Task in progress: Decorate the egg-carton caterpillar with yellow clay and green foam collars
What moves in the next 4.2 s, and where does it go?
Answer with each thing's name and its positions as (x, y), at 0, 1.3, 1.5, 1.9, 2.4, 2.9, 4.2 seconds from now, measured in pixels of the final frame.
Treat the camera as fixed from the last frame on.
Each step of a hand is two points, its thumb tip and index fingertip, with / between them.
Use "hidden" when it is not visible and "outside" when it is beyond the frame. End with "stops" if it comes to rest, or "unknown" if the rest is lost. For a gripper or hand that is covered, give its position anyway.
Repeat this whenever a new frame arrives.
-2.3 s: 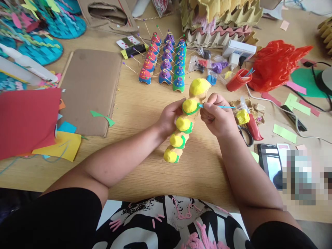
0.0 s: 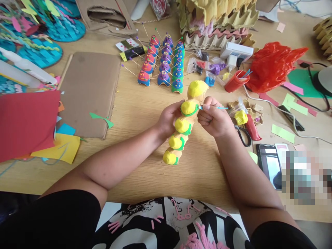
left hand: (186, 100)/(185, 109) (185, 100)/(188, 107) (186, 100)/(188, 106) (185, 101)/(188, 106) (184, 100)/(187, 105) (185, 100)/(185, 108) (185, 96)/(190, 103)
right hand: (202, 105)/(209, 109) (200, 107)/(207, 110) (201, 107)/(207, 111) (202, 105)/(209, 109) (205, 101)/(211, 108) (200, 105)/(206, 110) (210, 89)/(205, 98)

